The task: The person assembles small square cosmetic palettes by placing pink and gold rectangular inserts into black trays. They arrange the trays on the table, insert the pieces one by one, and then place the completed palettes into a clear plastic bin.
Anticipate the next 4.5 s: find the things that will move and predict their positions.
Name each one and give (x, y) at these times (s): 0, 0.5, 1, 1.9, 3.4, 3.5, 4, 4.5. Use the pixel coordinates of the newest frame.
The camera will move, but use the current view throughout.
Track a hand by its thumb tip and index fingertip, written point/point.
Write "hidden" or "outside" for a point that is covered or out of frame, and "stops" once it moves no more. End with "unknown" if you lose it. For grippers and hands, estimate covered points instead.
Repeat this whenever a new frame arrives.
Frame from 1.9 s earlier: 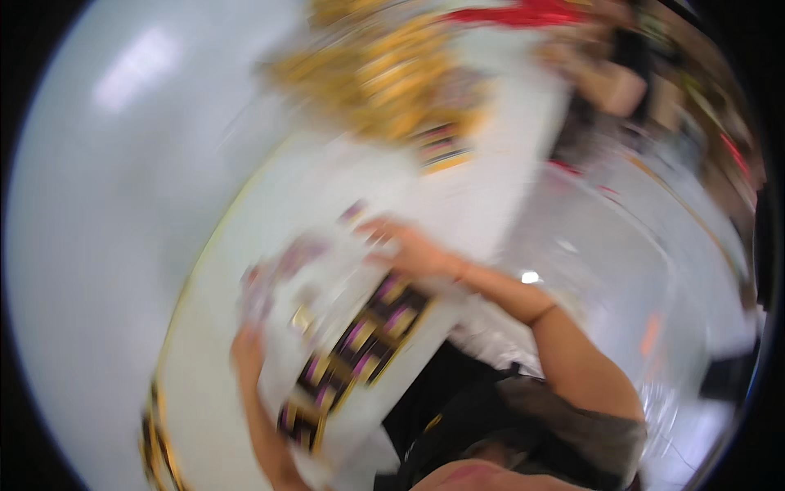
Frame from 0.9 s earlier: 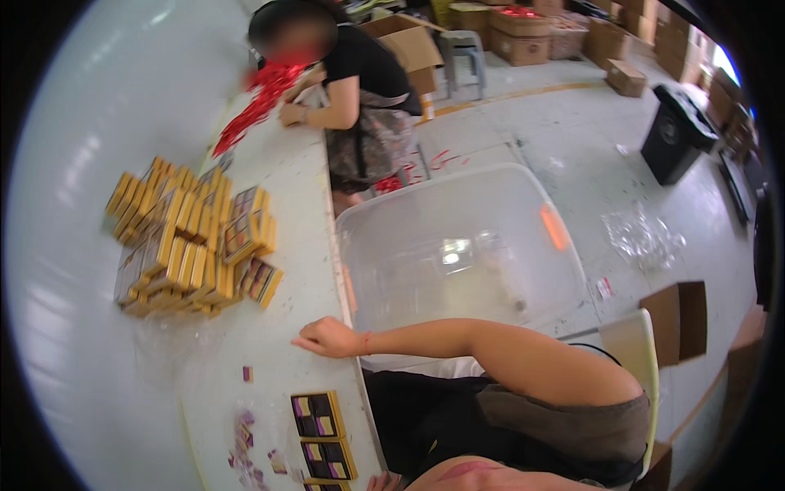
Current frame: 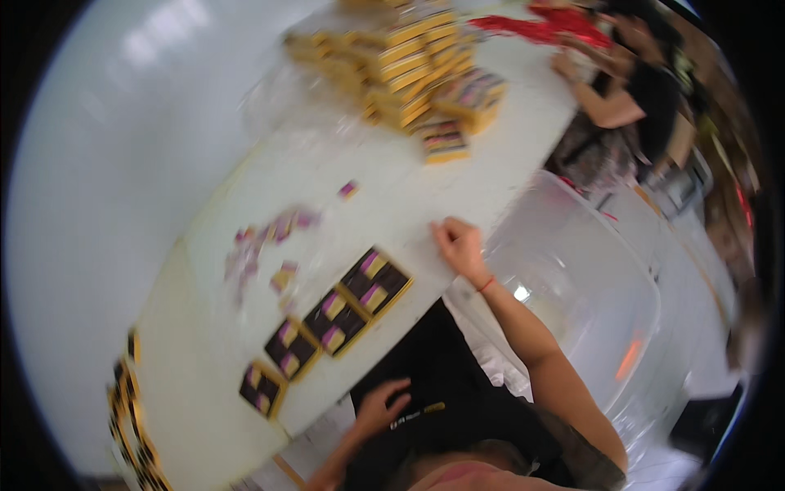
black and gold tray with pink inserts: (261, 388) (262, 389) (250, 364) (263, 376) hidden hidden hidden hidden
black and gold tray with pink inserts: (292, 349) (292, 349) (276, 336) (287, 347) hidden hidden hidden hidden
black and gold tray with pink inserts: (336, 320) (336, 320) (317, 307) (327, 318) hidden hidden hidden hidden
black and gold tray with pink inserts: (375, 281) (375, 281) (350, 263) (356, 274) hidden hidden hidden hidden
left hand: (407, 399)/(406, 383) (315, 383)/(283, 373) (306, 366)/(277, 343) (315, 387)/(297, 366) outside outside (373, 448)/(376, 444) (393, 416)/(403, 417)
right hand: (436, 225)/(450, 238) (410, 313)/(396, 260) (363, 302)/(338, 266) (380, 324)/(361, 285) (230, 441)/(212, 432) (227, 457)/(210, 448) (205, 466)/(195, 466) unknown

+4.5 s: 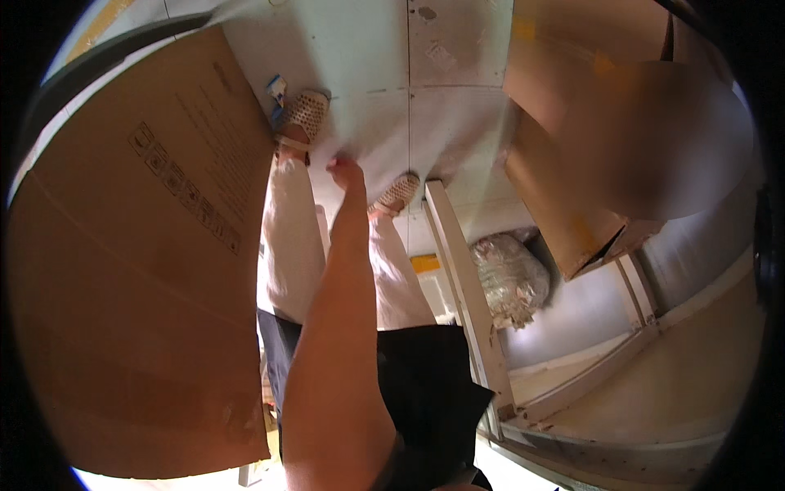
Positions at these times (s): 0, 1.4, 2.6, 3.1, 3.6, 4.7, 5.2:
empty black and gold tray: hidden hidden hidden hidden hidden (649, 441) (569, 420)
empty black and gold tray: hidden hidden hidden hidden hidden (646, 282) (556, 321)
left hand: (358, 155)/(347, 160) (403, 102)/(387, 101) unknown

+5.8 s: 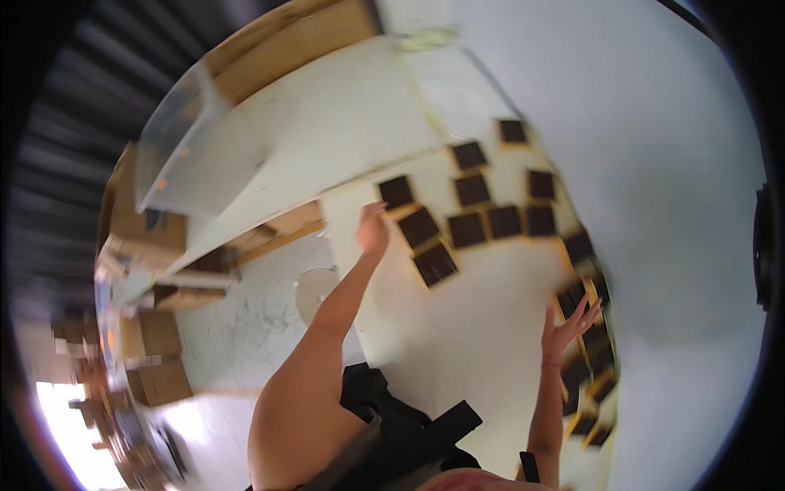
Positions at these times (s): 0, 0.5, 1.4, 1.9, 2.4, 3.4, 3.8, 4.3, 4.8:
empty black and gold tray: (396, 193) (407, 198) (418, 380) (418, 380) (418, 380) (418, 380) (420, 380) (443, 462) (469, 485)
left hand: (380, 219)/(385, 209) (387, 197)/(394, 186) (460, 472)/(464, 470) outside outside (311, 419)/(313, 414) (409, 373)/(420, 338) (429, 449)/(458, 434) (464, 476)/(484, 455)
right hand: (549, 305)/(588, 295) (476, 158)/(496, 137) (548, 409)/(567, 394) outside outside outside (322, 490)/(325, 481) outside/(321, 488) outside

